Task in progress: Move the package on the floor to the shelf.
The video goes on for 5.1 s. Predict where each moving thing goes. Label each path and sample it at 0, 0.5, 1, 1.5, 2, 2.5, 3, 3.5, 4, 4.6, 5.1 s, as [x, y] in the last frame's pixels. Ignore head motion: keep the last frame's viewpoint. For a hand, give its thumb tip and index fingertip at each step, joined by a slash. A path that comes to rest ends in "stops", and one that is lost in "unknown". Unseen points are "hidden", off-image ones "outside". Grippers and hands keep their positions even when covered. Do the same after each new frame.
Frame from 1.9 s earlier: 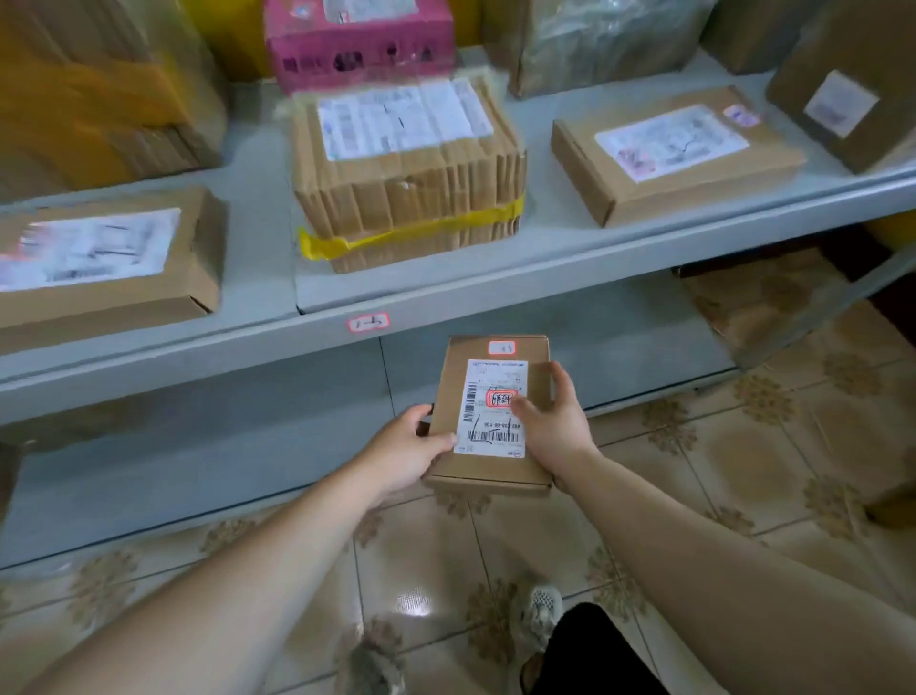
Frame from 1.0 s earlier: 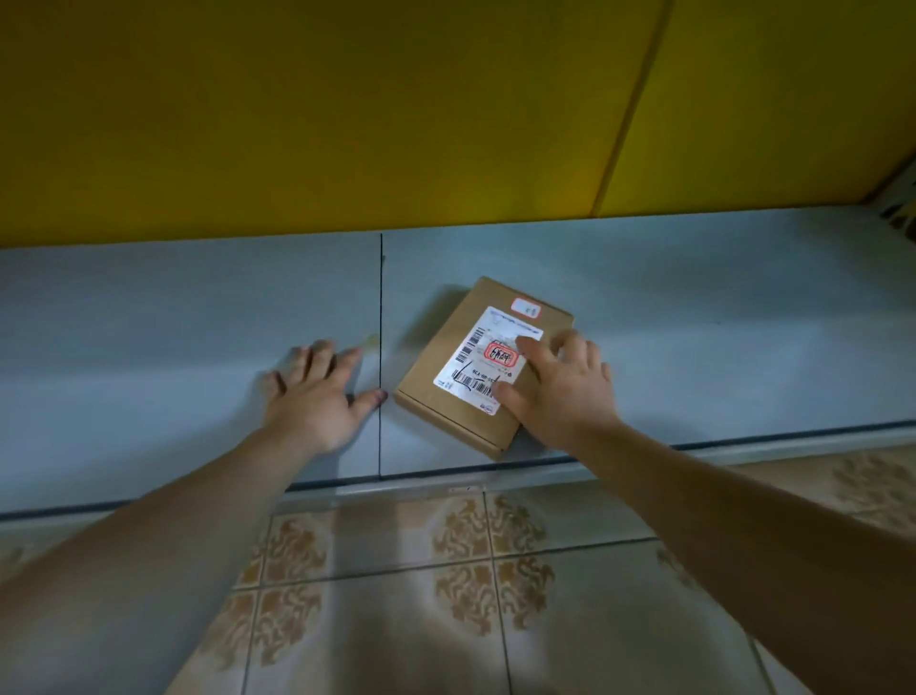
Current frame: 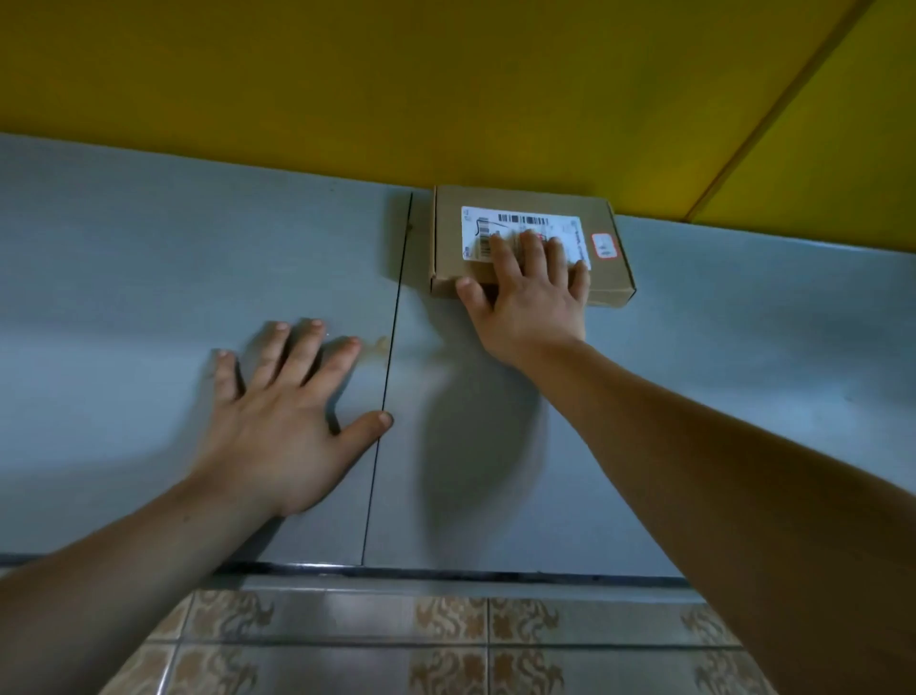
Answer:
flat brown cardboard mailer box: [530, 246] [516, 225] [515, 224] [508, 211] [508, 211] [508, 211] hidden hidden hidden hidden hidden
right hand: [467, 276]/[496, 232] [449, 249]/[483, 211] [447, 246]/[483, 211] [477, 304]/[522, 252] unknown

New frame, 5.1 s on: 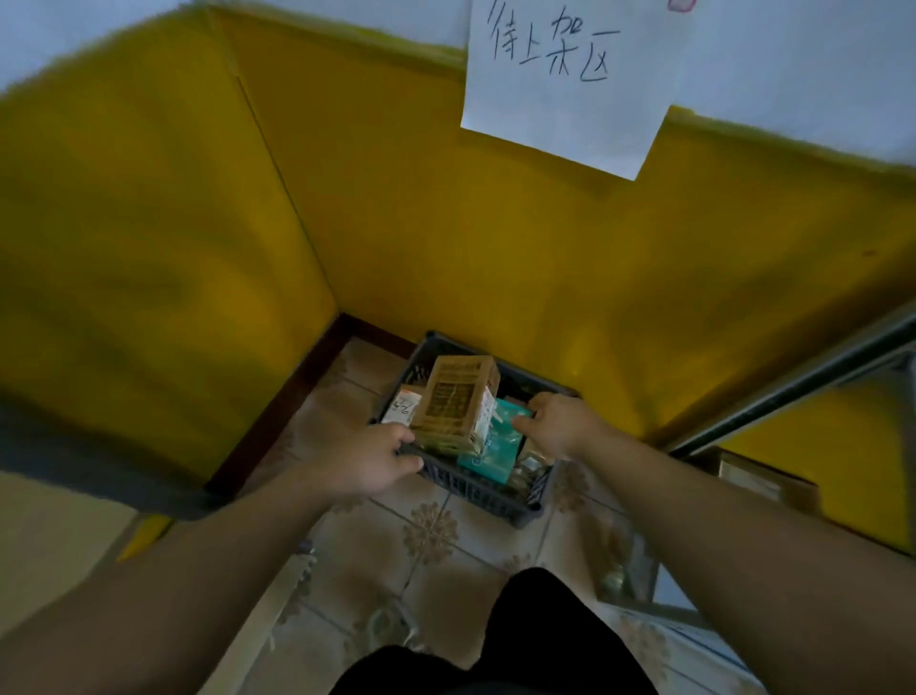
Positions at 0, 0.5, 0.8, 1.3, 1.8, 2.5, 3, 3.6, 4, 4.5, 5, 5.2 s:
taped SukGarden cardboard box: [457, 404] [457, 404] [456, 402] [457, 399] [456, 391] [458, 387] [455, 387] [447, 383] [442, 340] [518, 378] hidden hidden
left hand: [425, 456]/[413, 436] [427, 401]/[416, 402] [426, 405]/[413, 399] [436, 397]/[425, 395] [427, 400]/[427, 387] [435, 393]/[433, 377] [442, 401]/[436, 382] [428, 394]/[426, 374] [385, 369]/[399, 334] [355, 406]/[378, 341] unknown
right hand: [508, 413]/[532, 395] [488, 368]/[496, 381] [476, 386]/[487, 384] [480, 376]/[481, 373] [468, 375]/[484, 377] [478, 374]/[489, 377] [463, 387]/[465, 383] [464, 358]/[463, 362] [452, 301]/[492, 297] [577, 344]/[745, 333] unknown

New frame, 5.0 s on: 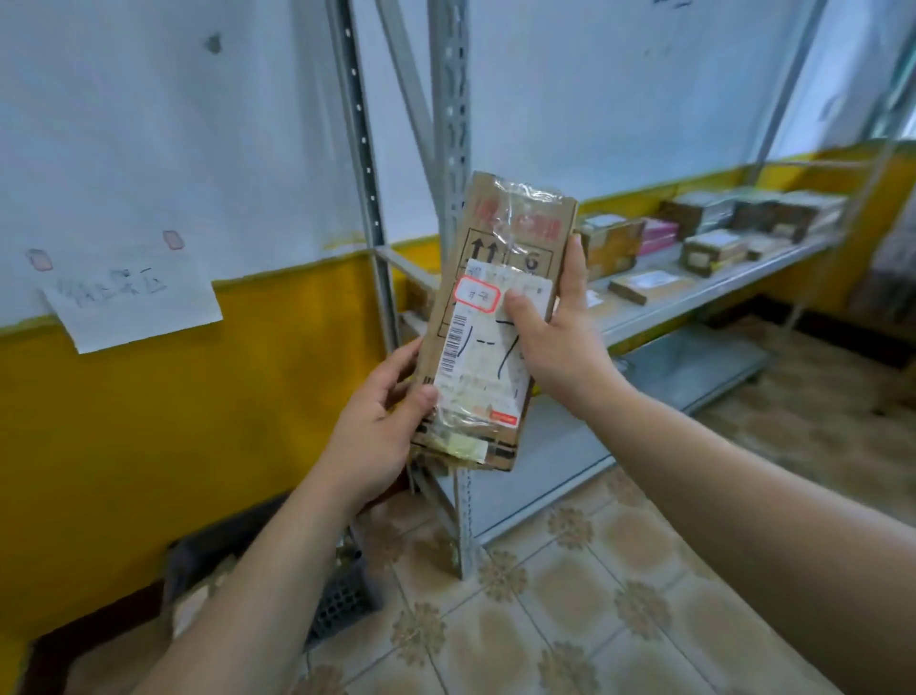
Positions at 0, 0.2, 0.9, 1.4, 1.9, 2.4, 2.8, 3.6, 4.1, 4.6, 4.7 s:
taped SukGarden cardboard box: [494, 322] [697, 339] outside outside [914, 230] [824, 240] [883, 247] [874, 268] [806, 294] [720, 346] [710, 351]
left hand: [433, 378]/[432, 328] [626, 383]/[628, 335] [875, 303]/[887, 271] outside [885, 240]/[893, 219] [820, 245]/[808, 233] [872, 257]/[882, 238] [855, 267]/[825, 262] [800, 304]/[768, 297] [712, 353]/[701, 350] [701, 357]/[688, 353]
right hand: [510, 286]/[576, 227] [721, 295]/[802, 239] outside outside outside [830, 220]/[839, 203] [879, 217]/[883, 200] [898, 254]/[914, 258] [819, 282]/[813, 270] [730, 337]/[724, 330] [718, 341]/[714, 335]

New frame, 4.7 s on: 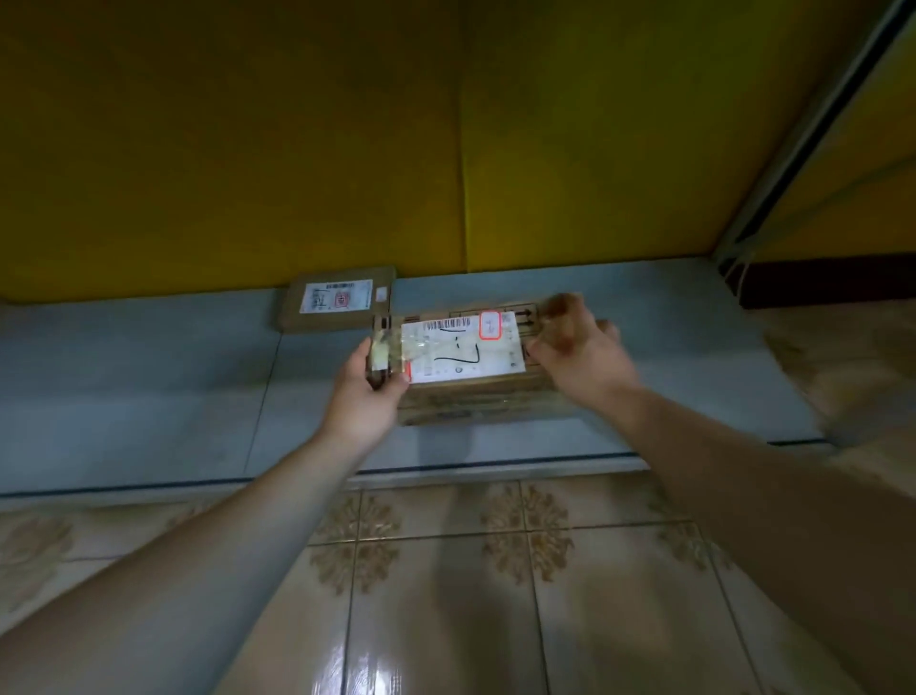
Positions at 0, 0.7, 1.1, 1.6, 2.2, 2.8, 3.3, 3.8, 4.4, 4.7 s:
taped SukGarden cardboard box: [472, 361] [479, 350] [480, 307] [482, 278] [479, 259] [479, 254] [480, 254] [481, 254] [472, 250] [472, 250]
left hand: [405, 371]/[389, 338] [376, 409]/[351, 390] [380, 412]/[350, 386] [380, 411]/[349, 384] [379, 410]/[348, 382] [381, 410]/[348, 383] [380, 413]/[350, 384] [380, 412]/[349, 384] [358, 424]/[329, 393] [197, 512]/[182, 444]
right hand: [533, 340]/[545, 313] [467, 367]/[462, 302] [467, 314]/[462, 261] [467, 289]/[472, 239] [461, 273]/[472, 219] [453, 275]/[472, 218] [457, 278]/[472, 219] [464, 277]/[475, 217] [447, 303]/[455, 242] [315, 392]/[333, 313]

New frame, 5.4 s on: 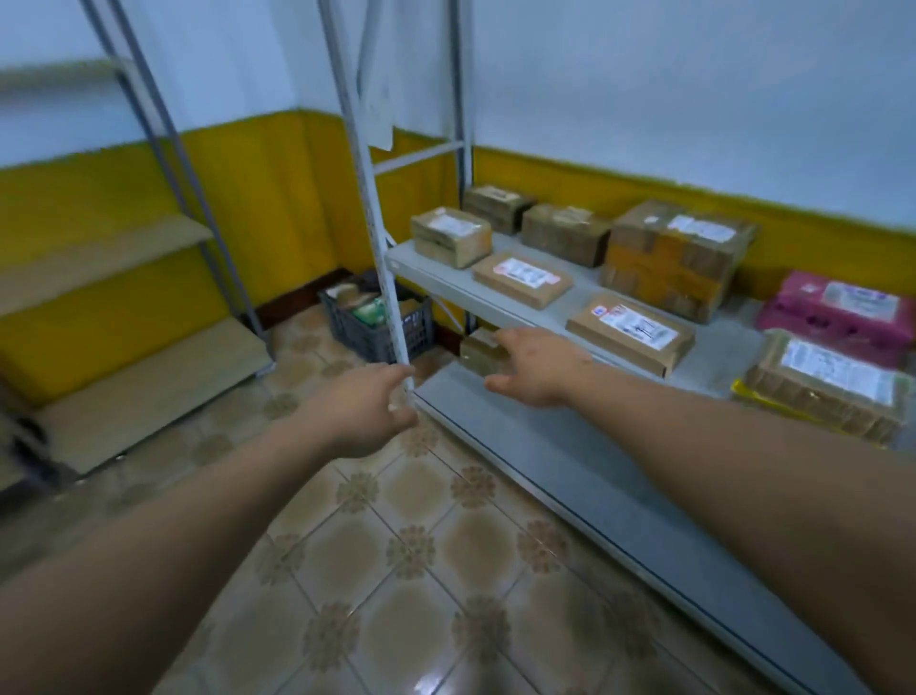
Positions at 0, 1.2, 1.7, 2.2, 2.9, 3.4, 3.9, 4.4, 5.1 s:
small brown box with white 1-6 label: [342, 295] [342, 295] [342, 295] [342, 295] [342, 295] [342, 295] [349, 294] [362, 295] [356, 296]
left hand: [424, 407]/[416, 358] [195, 173]/[193, 150] [241, 163]/[241, 148] [256, 154]/[261, 143] [307, 220]/[314, 223] [338, 269]/[340, 272] [348, 299]/[350, 285] [363, 294]/[364, 289] [355, 294]/[355, 294]
right hand: [480, 377]/[494, 332] [231, 155]/[240, 133] [260, 153]/[273, 141] [285, 145]/[301, 137] [344, 219]/[362, 224] [366, 272]/[381, 277] [376, 304]/[397, 299] [380, 301]/[396, 298] [374, 292]/[391, 304]

